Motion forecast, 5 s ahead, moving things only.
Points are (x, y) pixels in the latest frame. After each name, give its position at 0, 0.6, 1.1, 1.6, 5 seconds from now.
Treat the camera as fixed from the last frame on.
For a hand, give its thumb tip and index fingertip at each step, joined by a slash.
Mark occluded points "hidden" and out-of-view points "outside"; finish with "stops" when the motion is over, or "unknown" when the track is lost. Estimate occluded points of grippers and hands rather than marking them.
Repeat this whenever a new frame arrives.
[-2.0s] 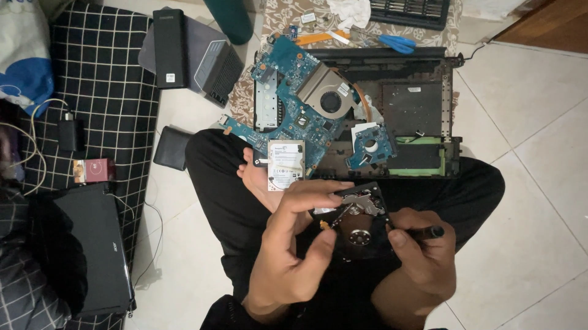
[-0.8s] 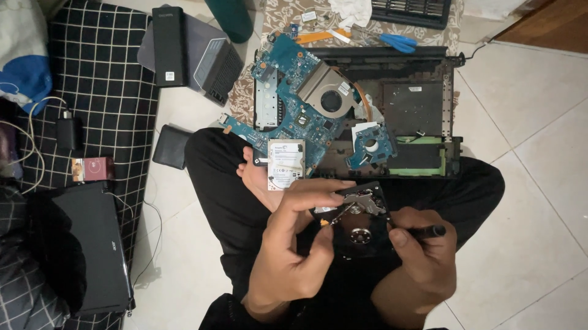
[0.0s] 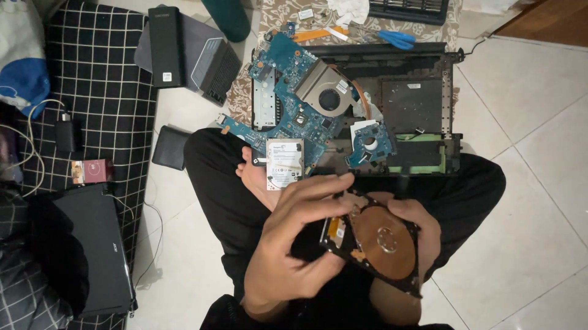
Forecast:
opened hard drive with exposed platter: (372, 238) (362, 248) (361, 249) (358, 263) (346, 292)
left hand: (347, 256)/(350, 208) (358, 263)/(344, 261) (352, 255)/(341, 247) (361, 277)/(339, 264) (341, 298)/(338, 302)
right hand: (401, 216)/(388, 201) (369, 235)/(373, 217) (368, 234)/(372, 216) (375, 224)/(352, 224) unknown

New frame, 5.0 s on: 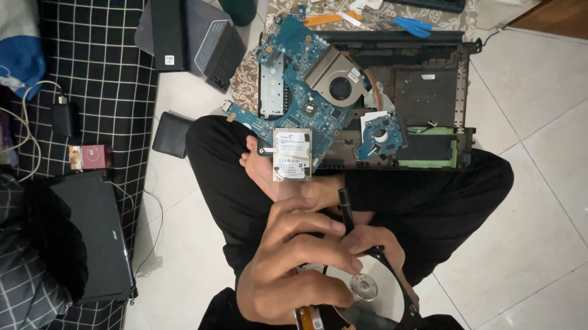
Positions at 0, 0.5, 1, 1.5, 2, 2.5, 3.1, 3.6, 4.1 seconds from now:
opened hard drive with exposed platter: (356, 290) (360, 296) (360, 302) (357, 292) (362, 304) (360, 326) outside outside outside
black precision screwdriver: hidden hidden (361, 220) (411, 304) (498, 303) (462, 272) (460, 284) (459, 268) (459, 277)
left hand: (352, 296)/(348, 300) (354, 310)/(357, 310) (349, 308)/(344, 310) (346, 305)/(350, 302) (353, 316)/(359, 312) (352, 321)/(357, 314) (354, 326)/(358, 320) outside outside

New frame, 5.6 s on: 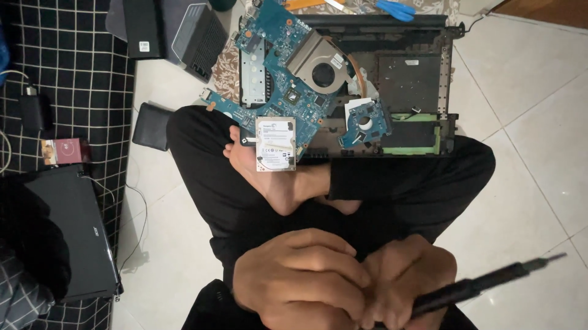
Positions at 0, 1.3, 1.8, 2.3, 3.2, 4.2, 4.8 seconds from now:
opened hard drive with exposed platter: hidden (357, 315) (357, 299) (374, 298) (380, 298) (376, 292) (384, 263)
black precision screwdriver: (469, 288) (521, 232) (425, 250) (482, 260) (483, 257) (484, 252) (512, 239)
left hand: (352, 319)/(347, 316) (345, 320)/(331, 324) (357, 294)/(333, 314) (375, 293)/(351, 303) (365, 319)/(344, 317) (369, 311)/(346, 308) (365, 266)/(364, 262)
right hand: (384, 316)/(386, 317) (489, 252)/(473, 253) (295, 320)/(295, 246) (450, 269)/(458, 265) (429, 271)/(420, 276) (422, 273)/(424, 267) (416, 236)/(419, 292)

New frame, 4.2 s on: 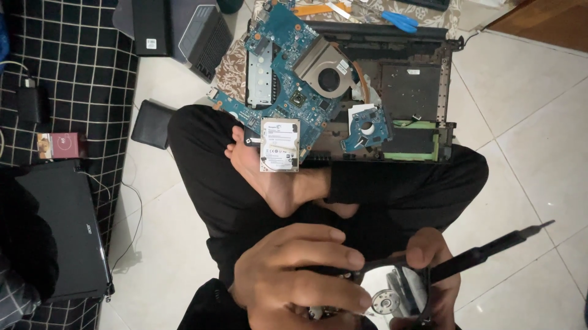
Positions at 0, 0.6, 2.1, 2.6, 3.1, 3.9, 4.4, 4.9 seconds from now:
opened hard drive with exposed platter: (372, 295) (382, 266) (384, 260) (352, 223) (173, 138) (186, 142) (196, 134) (213, 147)
black precision screwdriver: (473, 257) (501, 243) (497, 214) (475, 189) (446, 158) (314, 162) (323, 162) (373, 154)
metal hard drive cover with white label: (279, 145) (279, 145) (279, 145) (279, 145) (279, 145) (269, 145) (274, 145) (338, 175)
left hand: (371, 311)/(349, 308) (366, 268)/(366, 263) (367, 304)/(361, 250) (329, 287)/(338, 159) (113, 170)/(150, 82) (172, 135)/(184, 88) (178, 128)/(198, 81) (209, 148)/(225, 99)
right hand: (413, 277)/(416, 271) (410, 240)/(414, 294) (418, 253)/(445, 253) (361, 262)/(413, 197) (442, 180)/(429, 147) (293, 169)/(295, 177) (304, 164)/(302, 175) (364, 175)/(359, 175)

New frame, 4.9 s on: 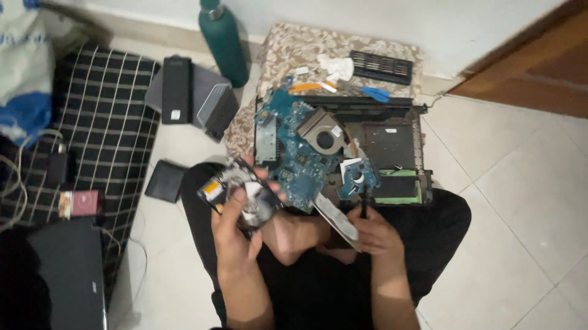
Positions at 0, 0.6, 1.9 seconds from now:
opened hard drive with exposed platter: (242, 194) (305, 234) (255, 200)
black precision screwdriver: (364, 204) (400, 204) (343, 187)
metal hard drive cover with white label: (336, 220) (388, 237) (254, 195)
left hand: (241, 194)/(250, 159) (274, 227)/(319, 184) (291, 218)/(276, 156)
right hand: (359, 222)/(354, 223) (386, 218)/(368, 219) (339, 192)/(336, 179)

